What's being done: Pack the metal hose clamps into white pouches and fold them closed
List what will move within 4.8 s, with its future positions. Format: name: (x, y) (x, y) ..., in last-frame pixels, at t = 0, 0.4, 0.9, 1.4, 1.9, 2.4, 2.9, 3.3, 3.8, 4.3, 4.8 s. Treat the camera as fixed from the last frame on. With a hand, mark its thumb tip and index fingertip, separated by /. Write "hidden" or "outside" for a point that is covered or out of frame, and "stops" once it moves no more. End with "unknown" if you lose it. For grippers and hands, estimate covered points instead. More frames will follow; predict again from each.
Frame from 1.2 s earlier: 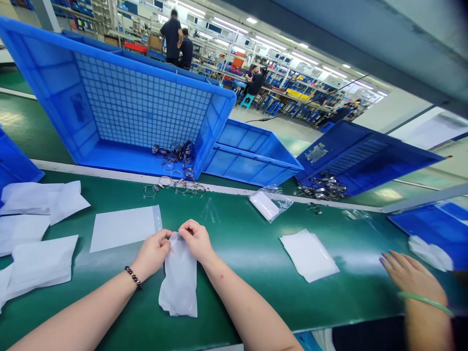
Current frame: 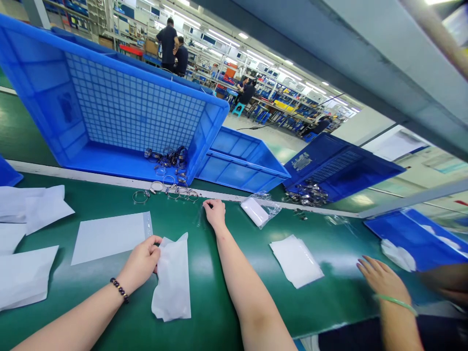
white pouch: (173, 279) (173, 278) (172, 277) (175, 270) (178, 263) (180, 256) (180, 259) (179, 262) (179, 257) stops
left hand: (162, 252)/(166, 245) (164, 251)/(167, 244) (162, 244)/(159, 248) (172, 259)/(165, 253) (164, 252)/(158, 258) (177, 284)/(185, 281) (174, 256)/(161, 263) (174, 245)/(170, 240) (172, 246)/(165, 247) (170, 247)/(163, 249) (173, 240)/(167, 239)
right hand: (206, 203)/(204, 205) (218, 200)/(217, 197) (205, 227)/(203, 224) (186, 251)/(187, 251) (190, 245)/(190, 246) (190, 242)/(190, 242) (191, 241)/(191, 243) (192, 244)/(192, 246) (193, 244)/(197, 246) (190, 244)/(195, 246) (189, 243)/(192, 243)

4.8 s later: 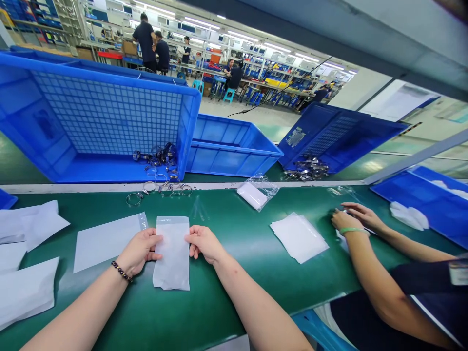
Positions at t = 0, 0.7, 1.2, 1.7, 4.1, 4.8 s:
white pouch: (173, 253) (172, 261) (174, 268) (173, 268) (172, 278) (174, 269)
left hand: (167, 237)/(162, 238) (160, 251)/(161, 254) (156, 261)/(159, 266) (160, 274)/(158, 270) (153, 282)/(158, 271) (167, 283)/(149, 269)
right hand: (183, 238)/(187, 237) (188, 253)/(188, 249) (195, 263)/(189, 264) (191, 279)/(192, 268) (193, 284)/(192, 279) (193, 278)/(193, 260)

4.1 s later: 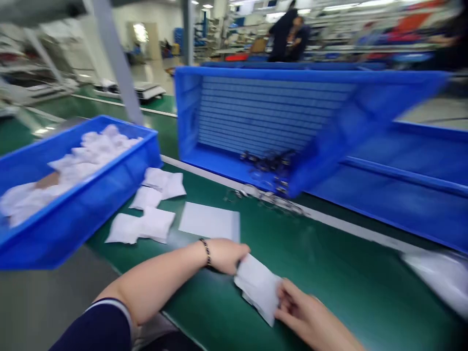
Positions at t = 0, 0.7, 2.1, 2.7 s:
white pouch: (258, 287) (264, 280) (263, 274) (262, 274)
left hand: (237, 273)/(244, 267) (256, 288)/(238, 260) (243, 266)/(238, 256) (240, 262)/(237, 256)
right hand: (283, 314)/(283, 308) (287, 309)/(293, 290) (285, 307)/(283, 274) (279, 305)/(281, 271)

